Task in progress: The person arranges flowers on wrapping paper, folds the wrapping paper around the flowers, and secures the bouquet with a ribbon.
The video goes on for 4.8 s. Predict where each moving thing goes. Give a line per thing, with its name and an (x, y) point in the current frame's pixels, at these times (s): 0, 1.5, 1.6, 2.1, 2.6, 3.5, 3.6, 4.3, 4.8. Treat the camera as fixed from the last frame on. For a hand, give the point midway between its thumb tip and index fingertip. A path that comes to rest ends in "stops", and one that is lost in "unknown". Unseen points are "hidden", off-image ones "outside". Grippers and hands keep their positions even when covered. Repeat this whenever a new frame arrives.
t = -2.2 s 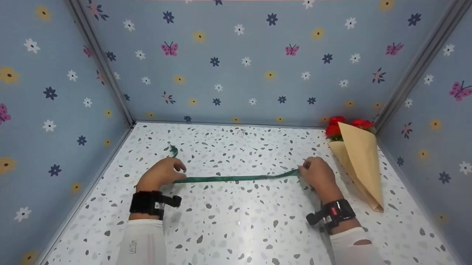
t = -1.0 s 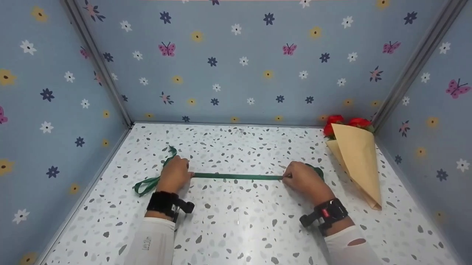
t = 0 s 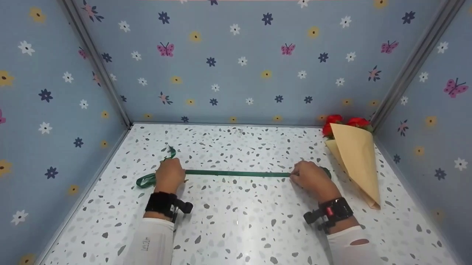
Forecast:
paper-wrapped red rose bouquet: (355, 155) (354, 155) (352, 155) (351, 155) (352, 154) (352, 155) (351, 155) (358, 149) (361, 135)
left hand: (176, 166) (184, 173) (184, 172) (184, 172) (185, 171) (184, 171) (184, 171) (185, 171) (206, 169)
right hand: (286, 174) (369, 174) (367, 176) (360, 182) (361, 177) (359, 176) (358, 178) (366, 168) (372, 156)

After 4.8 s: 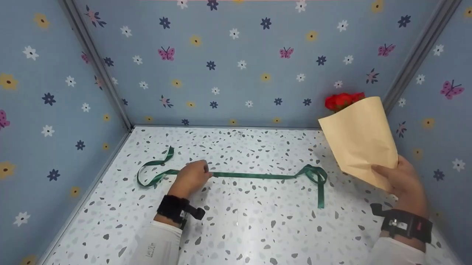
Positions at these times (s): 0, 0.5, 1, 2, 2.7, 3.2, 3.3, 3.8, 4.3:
paper-wrapped red rose bouquet: (359, 137) (309, 117) (262, 126) (264, 127) (239, 133) (228, 131) (229, 133) (236, 139) (240, 144)
left hand: (206, 171) (252, 152) (251, 156) (250, 146) (240, 139) (231, 135) (230, 135) (233, 140) (236, 143)
right hand: (370, 158) (320, 140) (278, 148) (272, 147) (244, 162) (247, 165) (245, 168) (239, 179) (240, 181)

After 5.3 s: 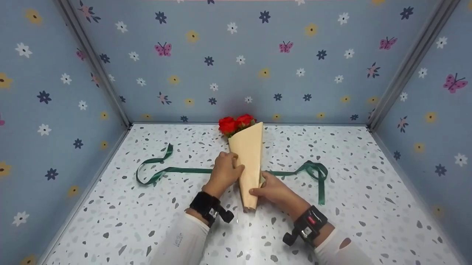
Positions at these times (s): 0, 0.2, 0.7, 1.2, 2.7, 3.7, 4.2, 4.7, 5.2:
green ribbon: (208, 171) (208, 171) (207, 173) (270, 175) (269, 174) (268, 170) (268, 170) (268, 170) (267, 165)
left hand: (235, 157) (235, 162) (237, 168) (237, 169) (195, 170) (209, 141) (211, 144) (214, 143) (227, 141)
right hand: (245, 180) (245, 179) (261, 173) (288, 174) (298, 173) (288, 145) (290, 145) (285, 149) (281, 141)

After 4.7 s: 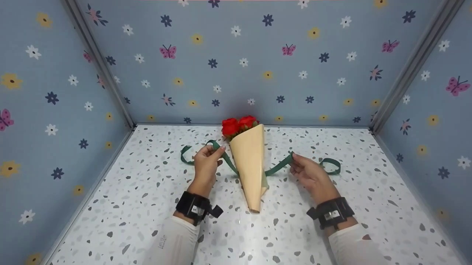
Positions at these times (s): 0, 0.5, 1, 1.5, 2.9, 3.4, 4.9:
green ribbon: (271, 172) (270, 166) (249, 146) (249, 150) (248, 157) stops
left hand: (217, 144) (230, 142) (242, 143) (246, 149) (244, 160) (238, 175) (238, 150)
right hand: (287, 150) (284, 142) (252, 141) (245, 149) (249, 155) (251, 151) (248, 158)

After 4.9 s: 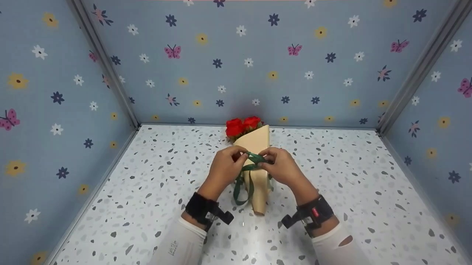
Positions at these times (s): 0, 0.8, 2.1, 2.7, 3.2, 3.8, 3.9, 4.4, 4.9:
green ribbon: (252, 162) (253, 165) (253, 162) (258, 153) (259, 154) (256, 170) stops
left hand: (242, 151) (245, 154) (241, 147) (215, 147) (200, 149) (186, 169) (185, 171) (181, 175) (177, 176)
right hand: (253, 159) (254, 158) (255, 156) (274, 141) (301, 134) (316, 148) (317, 151) (321, 164) (326, 168)

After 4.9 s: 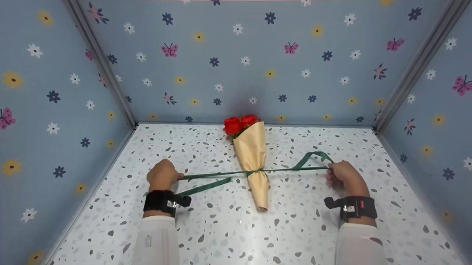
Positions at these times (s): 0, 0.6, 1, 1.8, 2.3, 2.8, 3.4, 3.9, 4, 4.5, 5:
left hand: (175, 174) (168, 172) (166, 173) (196, 156) (229, 175) (222, 172) (216, 169) (217, 155) (220, 154) (227, 148) (233, 153)
right hand: (323, 166) (333, 170) (334, 170) (323, 156) (272, 166) (279, 171) (282, 174) (290, 171) (288, 171) (290, 159) (269, 146)

